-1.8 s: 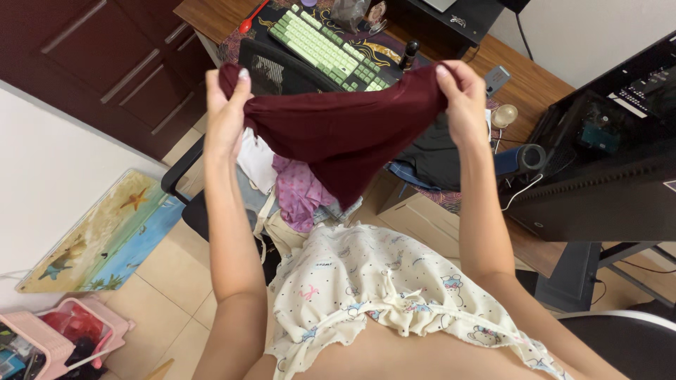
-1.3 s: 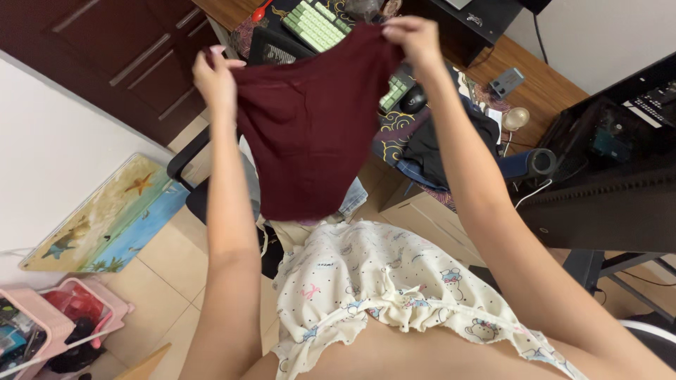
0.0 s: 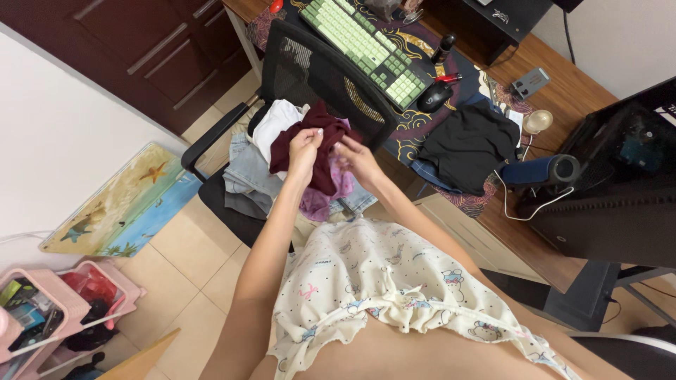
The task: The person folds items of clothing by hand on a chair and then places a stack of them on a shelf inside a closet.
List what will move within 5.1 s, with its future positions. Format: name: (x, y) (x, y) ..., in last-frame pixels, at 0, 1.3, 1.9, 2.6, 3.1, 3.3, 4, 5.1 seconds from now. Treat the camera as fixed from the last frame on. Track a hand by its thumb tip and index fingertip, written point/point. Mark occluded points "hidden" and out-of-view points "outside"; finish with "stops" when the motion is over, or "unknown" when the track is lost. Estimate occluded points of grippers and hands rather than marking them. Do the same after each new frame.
maroon top: (315, 142) (308, 137) (335, 150) (381, 185) (327, 151) (332, 137) (325, 132) (325, 129)
left hand: (321, 132)/(321, 131) (335, 141)/(333, 136) (284, 125)/(285, 120) (400, 158)/(401, 158) (252, 144)/(252, 143) (282, 138)/(278, 138) (281, 178)/(284, 162) (277, 98)/(308, 100)
right hand: (338, 147)/(333, 139) (340, 135)/(336, 132) (405, 151)/(408, 152) (339, 153)/(338, 146) (395, 96)/(381, 101) (348, 122)/(347, 73) (379, 78)/(365, 74) (361, 77)/(356, 79)

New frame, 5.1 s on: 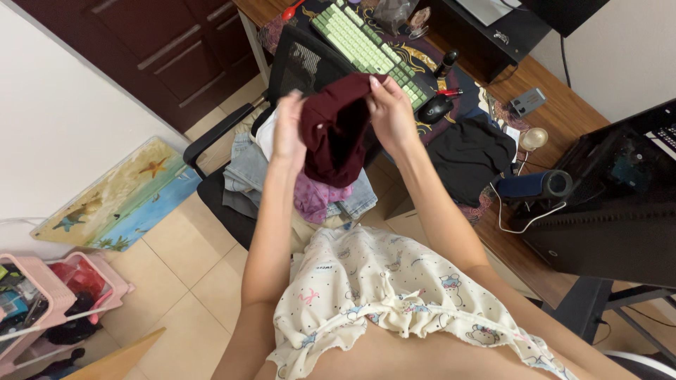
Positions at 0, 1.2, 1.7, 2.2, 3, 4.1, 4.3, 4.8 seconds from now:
maroon top: (336, 129) (325, 154) (324, 160) (335, 153) (338, 155) (359, 152) (354, 154) (338, 141)
left hand: (293, 96)/(323, 100) (331, 116)/(335, 123) (332, 122)/(335, 109) (331, 147)/(325, 131) (272, 120)/(268, 117) (285, 154)/(293, 144) (354, 131)/(344, 97) (360, 76)/(355, 74)
right hand: (372, 82)/(368, 84) (340, 94)/(342, 89) (353, 108)/(321, 122) (376, 93)/(389, 96) (390, 134)/(402, 125) (453, 75)/(442, 64) (403, 86)/(392, 77) (370, 139)/(366, 125)

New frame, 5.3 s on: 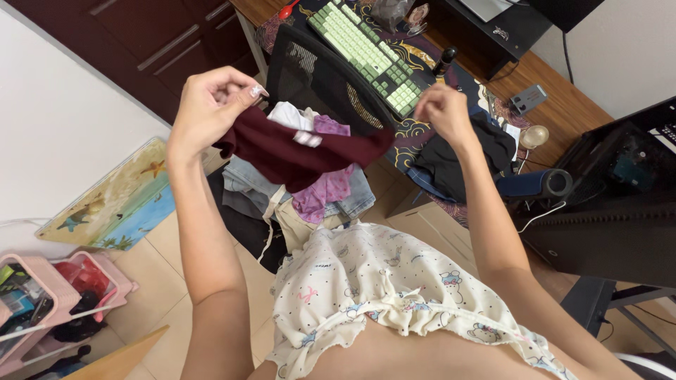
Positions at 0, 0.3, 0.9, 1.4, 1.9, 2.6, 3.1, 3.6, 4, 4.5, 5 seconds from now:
maroon top: (296, 150) (271, 160) (292, 171) (296, 163) (307, 157) (320, 140) (334, 173) (328, 148) (359, 120) (423, 103) (399, 145)
left hand: (262, 88)/(260, 89) (313, 96)/(309, 95) (280, 141)/(264, 131) (238, 123)/(236, 120) (227, 151)/(221, 141) (224, 126)/(215, 121) (337, 95)/(331, 105) (332, 100)/(331, 86) (349, 68)/(346, 61) (358, 157)/(387, 182) (377, 129)/(405, 130)
right hand: (424, 111)/(411, 109) (311, 153)/(307, 136) (320, 124)/(322, 121) (368, 128)/(359, 121) (407, 92)/(397, 92) (429, 80)/(436, 81) (339, 89)/(338, 99) (353, 154)/(355, 144) (397, 124)/(380, 104) (461, 96)/(445, 83) (423, 150)/(423, 119)

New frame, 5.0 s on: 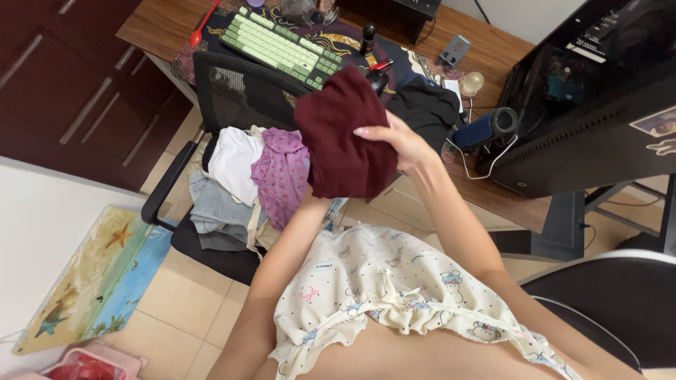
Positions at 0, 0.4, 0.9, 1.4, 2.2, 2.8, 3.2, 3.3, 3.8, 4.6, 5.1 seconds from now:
maroon top: (344, 135) (355, 140) (431, 93) (426, 89) (412, 117) stops
white drawstring crop top: (235, 163) (235, 163) (235, 163) (235, 163) (235, 154) (196, 121) (247, 129) (255, 132) (308, 114) (298, 107) (359, 140)
left hand: (317, 127)/(346, 119) (331, 120)/(358, 118) (422, 73)/(415, 75) (403, 106)/(394, 93) (243, 174)/(236, 182) (170, 118)/(171, 110) (165, 96)/(183, 107) (154, 90)/(189, 106) (276, 135)/(275, 129) (239, 139)/(233, 94) (318, 146)/(297, 76)
right hand: (362, 134)/(353, 104) (372, 139)/(384, 125) (447, 94)/(446, 89) (411, 110)/(424, 78) (296, 143)/(287, 128) (270, 144)/(265, 128) (244, 107)/(236, 100) (244, 90)/(237, 90) (306, 56)/(287, 63) (358, 92)/(343, 85) (319, 130)/(315, 121)

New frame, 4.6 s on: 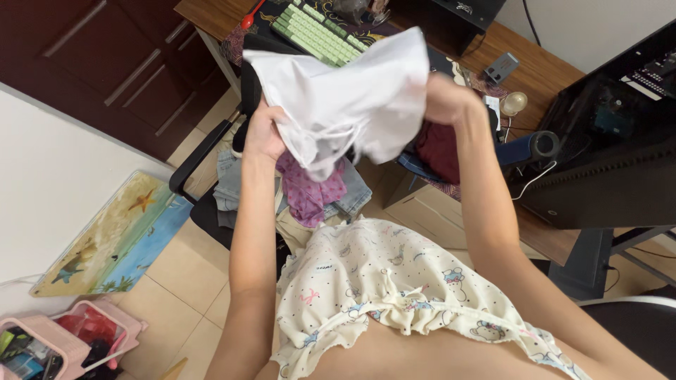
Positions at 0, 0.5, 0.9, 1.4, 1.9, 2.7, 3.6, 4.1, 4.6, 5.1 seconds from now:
white drawstring crop top: (340, 100) (393, 140) (357, 152) (315, 132) (287, 138) (316, 137) (322, 132) (346, 122) (422, 116) (445, 137)
left hand: (285, 120)/(285, 78) (359, 137)/(350, 67) (364, 108)/(374, 108) (284, 92)/(306, 85) (237, 124)/(250, 107) (243, 159)/(252, 149) (247, 114)/(250, 109) (335, 84)/(333, 67) (425, 90)/(426, 77) (436, 135)/(428, 106)
right hand: (406, 90)/(390, 82) (362, 122)/(358, 114) (403, 81)/(406, 85) (338, 147)/(327, 147) (369, 102)/(332, 116) (367, 100)/(366, 100) (387, 82)/(381, 78) (351, 84)/(349, 69) (451, 125)/(446, 116) (468, 146)/(495, 128)

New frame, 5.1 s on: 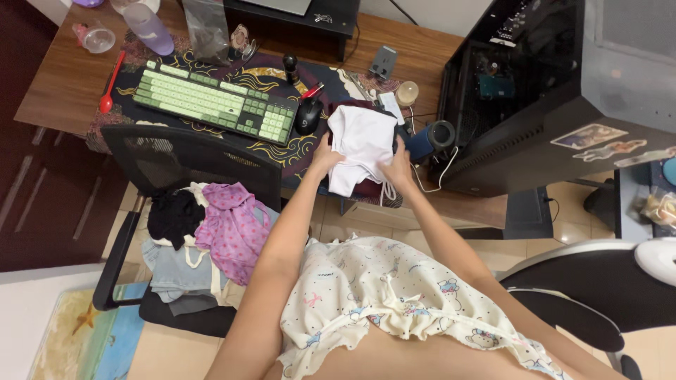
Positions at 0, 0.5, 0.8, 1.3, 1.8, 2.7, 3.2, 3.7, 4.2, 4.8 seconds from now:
white drawstring crop top: (360, 146) (356, 144) (351, 150) (354, 158) stops
black lace top: (175, 215) (175, 215) (175, 215) (175, 215) (156, 208) (190, 222) (243, 193) (231, 223) (223, 205) (260, 196)
left hand: (344, 156)/(328, 129) (329, 168)/(318, 148) (258, 227)/(246, 215) (194, 279)/(173, 274) (174, 279)/(159, 273) (147, 204)/(137, 207) (174, 190)/(168, 175) (186, 190)/(185, 188) (110, 201)/(127, 212) (116, 201)/(141, 188)
right hand: (376, 160)/(394, 134) (334, 163)/(343, 133) (309, 166)/(314, 136) (197, 227)/(188, 215) (163, 223)/(157, 211) (223, 164)/(224, 157) (285, 105)/(286, 114) (281, 108)/(281, 74) (286, 235)/(273, 226) (317, 180)/(300, 182)

